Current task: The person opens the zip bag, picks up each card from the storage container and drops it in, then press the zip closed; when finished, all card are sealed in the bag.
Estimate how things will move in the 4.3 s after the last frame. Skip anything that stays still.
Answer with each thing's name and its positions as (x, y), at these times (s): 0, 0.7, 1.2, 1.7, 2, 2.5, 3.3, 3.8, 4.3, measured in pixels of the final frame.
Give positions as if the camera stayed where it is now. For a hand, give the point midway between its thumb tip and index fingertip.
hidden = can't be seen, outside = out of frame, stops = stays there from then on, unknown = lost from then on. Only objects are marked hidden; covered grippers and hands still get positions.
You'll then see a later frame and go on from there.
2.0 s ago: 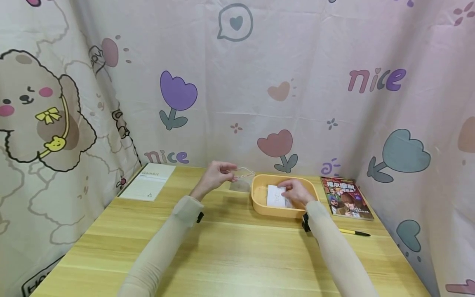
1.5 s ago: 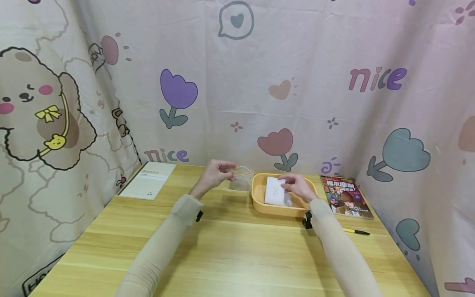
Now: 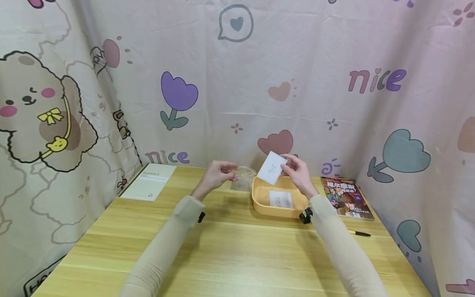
white card with a drawing: (272, 167) (269, 159) (256, 156) (253, 158) (251, 162) (248, 168) (245, 176) (243, 181) (242, 183)
right hand: (277, 161) (275, 153) (263, 152) (260, 153) (257, 155) (252, 160) (248, 168) stops

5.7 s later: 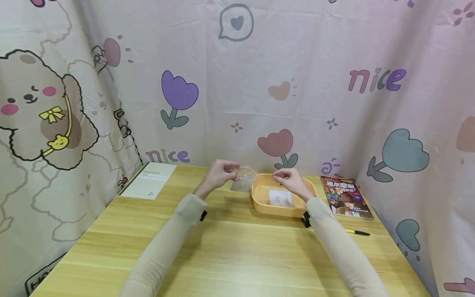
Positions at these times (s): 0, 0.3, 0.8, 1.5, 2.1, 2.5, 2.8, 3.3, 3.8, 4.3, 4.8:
right hand: (269, 178) (273, 184) (279, 191) (279, 196) (278, 199) (278, 199) (277, 198) (276, 199) (276, 198) (277, 195) (277, 190)

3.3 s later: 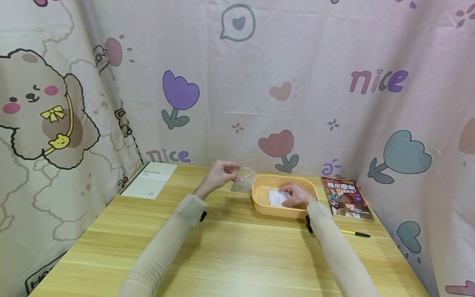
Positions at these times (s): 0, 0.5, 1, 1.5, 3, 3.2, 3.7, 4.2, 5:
white card with a drawing: (280, 198) (279, 198) (279, 197) (278, 195) (275, 167) (275, 162) (267, 156) (256, 156) (253, 157)
right hand: (277, 200) (276, 199) (277, 195) (278, 191) (278, 162) (278, 157) (272, 152) (260, 152) (257, 152)

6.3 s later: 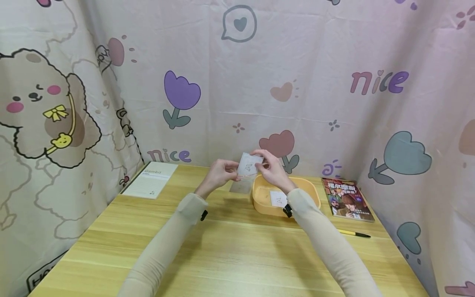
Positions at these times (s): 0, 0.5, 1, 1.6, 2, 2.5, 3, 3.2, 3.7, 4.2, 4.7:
white card with a drawing: (249, 166) (245, 176) (242, 181) (243, 182) hidden hidden hidden hidden hidden hidden hidden
right hand: (249, 160) (248, 168) (248, 171) (255, 171) (263, 175) (271, 182) (278, 189) (280, 191) (281, 197) stops

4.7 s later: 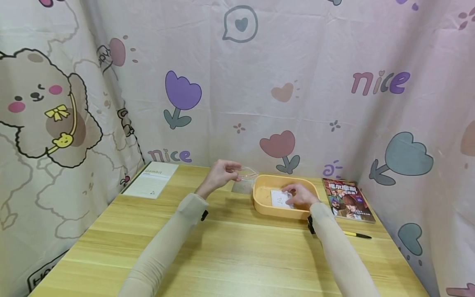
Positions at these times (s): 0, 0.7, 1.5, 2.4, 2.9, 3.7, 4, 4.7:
white card with a drawing: (281, 199) (281, 199) (281, 198) (281, 194) (279, 191) (277, 179) (276, 175) (268, 165)
right hand: (280, 199) (280, 198) (280, 198) (282, 189) (283, 186) (281, 175) (279, 167) (273, 157)

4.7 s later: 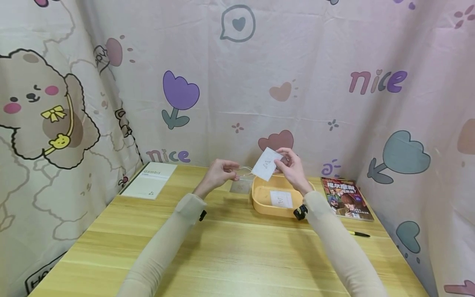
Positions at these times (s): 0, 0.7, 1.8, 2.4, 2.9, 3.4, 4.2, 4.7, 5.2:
white card with a drawing: (266, 164) (253, 156) (248, 166) (242, 176) (242, 180) (241, 181) (241, 182) hidden hidden
right hand: (272, 157) (260, 151) (251, 158) (246, 168) (245, 173) (245, 174) (256, 170) (268, 179) (279, 192)

